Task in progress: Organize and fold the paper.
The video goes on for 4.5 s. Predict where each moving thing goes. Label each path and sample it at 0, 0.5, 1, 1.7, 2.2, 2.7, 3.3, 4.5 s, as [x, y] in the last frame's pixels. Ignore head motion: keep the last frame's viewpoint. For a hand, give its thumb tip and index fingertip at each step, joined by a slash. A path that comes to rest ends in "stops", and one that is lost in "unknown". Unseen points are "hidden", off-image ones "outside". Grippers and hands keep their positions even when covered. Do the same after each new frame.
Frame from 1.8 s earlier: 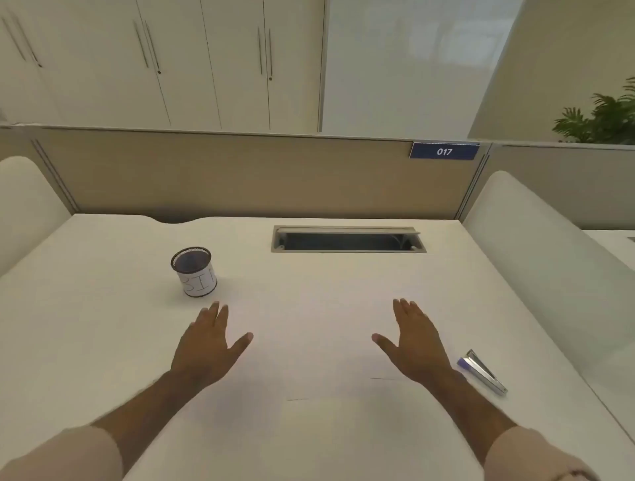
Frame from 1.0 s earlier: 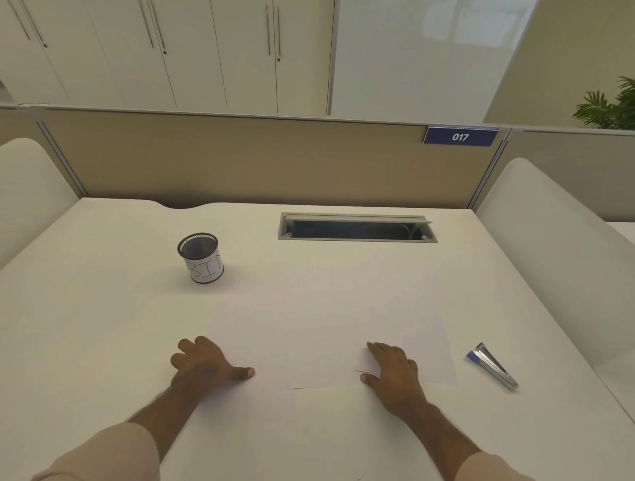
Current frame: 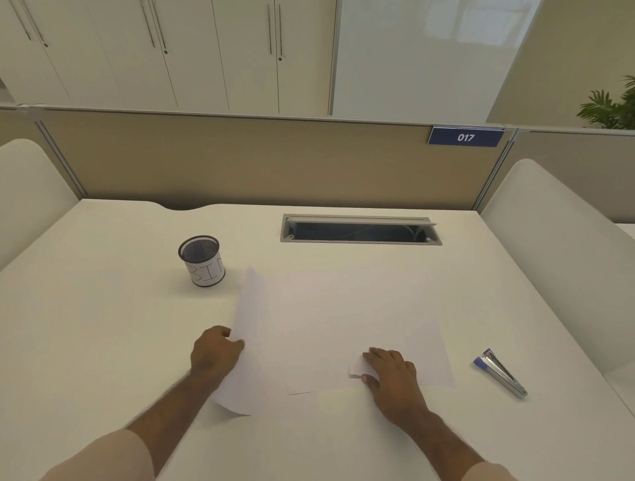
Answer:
white paper sheets: [327, 335] [308, 299] [317, 315] [320, 324] [325, 315] [336, 251] [335, 276] [313, 348]
left hand: [240, 340]/[228, 336] [209, 257]/[214, 242] [273, 328]/[278, 320] [287, 307]/[292, 299] [290, 293]/[294, 292] [302, 260]/[301, 256] [302, 290]/[297, 280] [294, 339]/[285, 326]
right hand: [367, 369]/[364, 350] [381, 338]/[378, 335] [333, 343]/[330, 338] [373, 301]/[375, 318] [365, 308]/[363, 295] [366, 265]/[370, 258] [365, 300]/[368, 291] [338, 356]/[344, 340]

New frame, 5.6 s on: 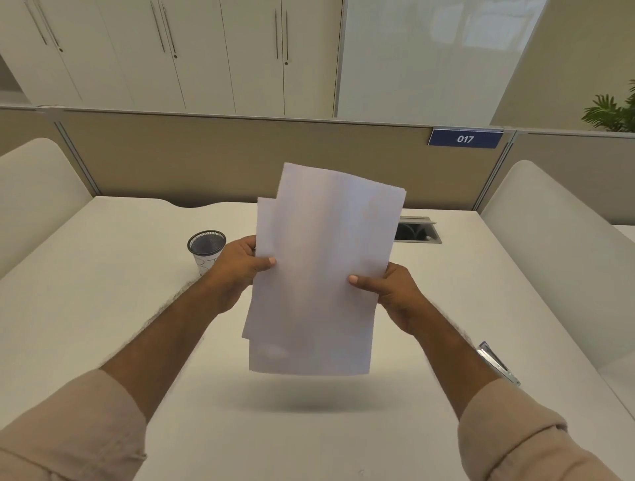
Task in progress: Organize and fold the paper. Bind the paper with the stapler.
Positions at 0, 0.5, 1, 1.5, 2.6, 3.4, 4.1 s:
white paper sheets: [317, 273] [321, 304] [327, 285] [325, 296] [295, 328] [290, 338] [288, 347]
silver and blue stapler: [498, 364] [498, 364] [498, 364] [498, 364] [498, 364] [498, 364] [448, 359]
left hand: [276, 260]/[283, 245] [287, 273]/[284, 257] [289, 267]/[289, 257] [287, 269]/[293, 268] [311, 240]/[316, 246] [293, 258]/[294, 261] [287, 271]/[288, 272]
right hand: [350, 279]/[351, 268] [358, 289]/[364, 270] [363, 282]/[364, 271] [357, 301]/[357, 292] [339, 265]/[328, 271] [427, 336]/[431, 330] [442, 356]/[446, 353]

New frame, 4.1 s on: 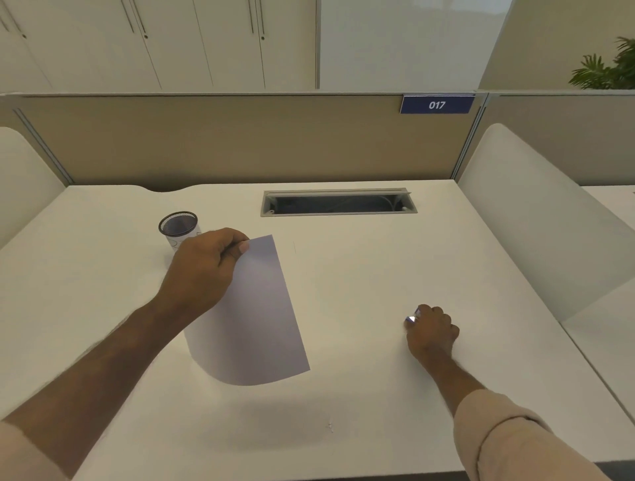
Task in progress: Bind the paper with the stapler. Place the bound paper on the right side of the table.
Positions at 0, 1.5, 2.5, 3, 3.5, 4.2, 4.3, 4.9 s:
white paper sheets: [246, 312] [215, 310] [222, 297] [228, 299] [235, 309] [237, 319] [237, 317] [243, 293]
silver and blue stapler: [417, 321] [230, 220] [230, 207] [282, 221] [364, 275] [399, 332] [399, 332] [355, 351]
left hand: [240, 240]/[244, 242] [241, 215]/[249, 223] [244, 206]/[252, 214] [244, 211]/[248, 217] [251, 228]/[253, 235] [251, 242]/[253, 246] [251, 243]/[252, 246] [248, 233]/[256, 237]
right hand: [412, 319]/[416, 316] [260, 247]/[260, 228] [262, 243]/[261, 214] [294, 244]/[300, 223] [356, 286]/[362, 282] [390, 335]/[396, 330] [390, 337]/[397, 330] [300, 260]/[302, 241]

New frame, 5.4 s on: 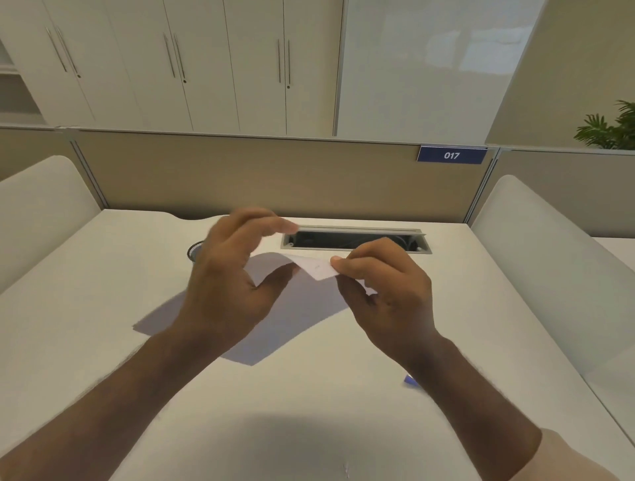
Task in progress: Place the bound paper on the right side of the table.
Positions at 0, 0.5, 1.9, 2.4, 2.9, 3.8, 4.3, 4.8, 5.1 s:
white paper sheets: [278, 307] [359, 245] [273, 325] [269, 315] [304, 334] [295, 297] [331, 293] [389, 289] [431, 299]
left hand: [293, 265]/[287, 231] [310, 271]/[323, 282] [308, 282]/[304, 264] [280, 275]/[288, 268] [285, 288]/[296, 297] [263, 268]/[273, 269] [291, 268]/[298, 268] [354, 299]/[361, 300] [402, 303]/[403, 305]
right hand: [341, 263]/[341, 261] [337, 276]/[346, 267] [330, 267]/[334, 261] [321, 248]/[314, 245] [320, 238]/[320, 241] [340, 300]/[342, 290] [371, 305]/[375, 298] [437, 310]/[433, 305] [471, 312]/[470, 309]

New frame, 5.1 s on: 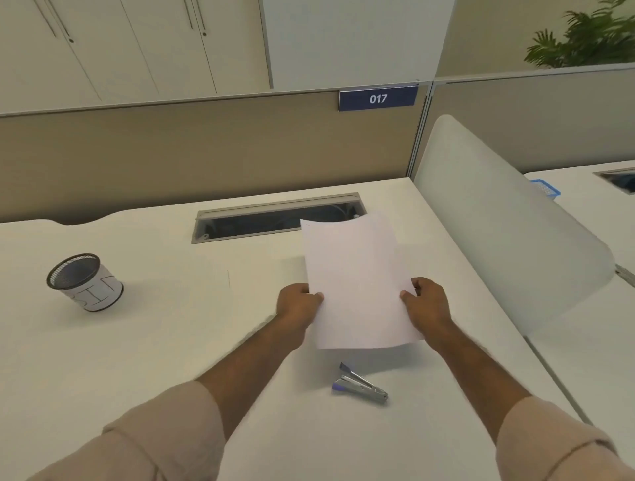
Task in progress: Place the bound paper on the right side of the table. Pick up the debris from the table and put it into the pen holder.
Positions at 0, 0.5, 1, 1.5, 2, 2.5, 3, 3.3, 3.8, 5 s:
white paper sheets: [359, 284] [404, 276] [419, 272] [426, 258] stops
left hand: [321, 297]/[322, 301] [374, 290]/[365, 278] [394, 282]/[380, 272] [394, 275]/[388, 273] [344, 272]/[323, 245] [213, 279]/[188, 245] [132, 350]/[107, 308] [156, 416]/[142, 367] [169, 463]/[155, 414] [169, 457]/[155, 412]
right hand: [404, 292]/[405, 287] [447, 278]/[458, 263] [445, 277]/[444, 266] [437, 276]/[444, 258] [385, 280]/[398, 255] [273, 271]/[294, 234] [198, 317]/[225, 271] [214, 382]/[238, 334] outside/[247, 432] outside/[241, 400]

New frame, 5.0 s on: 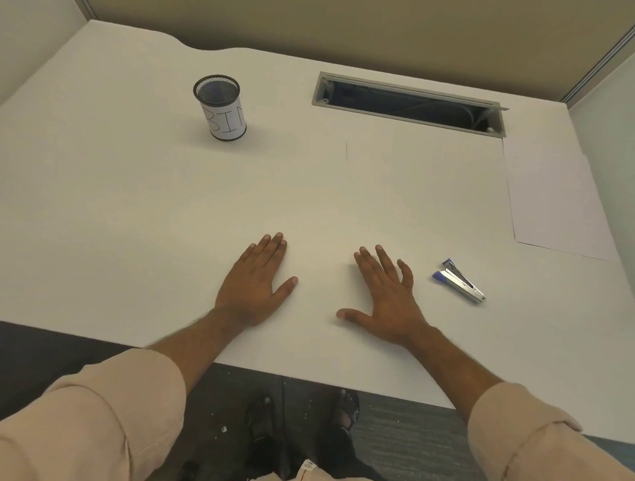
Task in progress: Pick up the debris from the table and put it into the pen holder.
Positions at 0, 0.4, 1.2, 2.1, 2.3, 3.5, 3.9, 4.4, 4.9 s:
tiny white paper scrap: hidden [351, 314] hidden [355, 274] [346, 253] [221, 78] hidden hidden hidden
left hand: [290, 275]/[280, 239] [291, 275]/[281, 238] [290, 274]/[280, 238] [287, 237]/[274, 205] [279, 213]/[265, 184] [273, 194]/[262, 165] stops
right hand: [338, 311]/[358, 254] [344, 329]/[354, 250] [344, 313]/[342, 314] [355, 268]/[353, 260] [346, 249]/[344, 239] [225, 77]/[222, 72] [231, 85]/[215, 85] [221, 84]/[215, 84] [275, 97]/[269, 90]

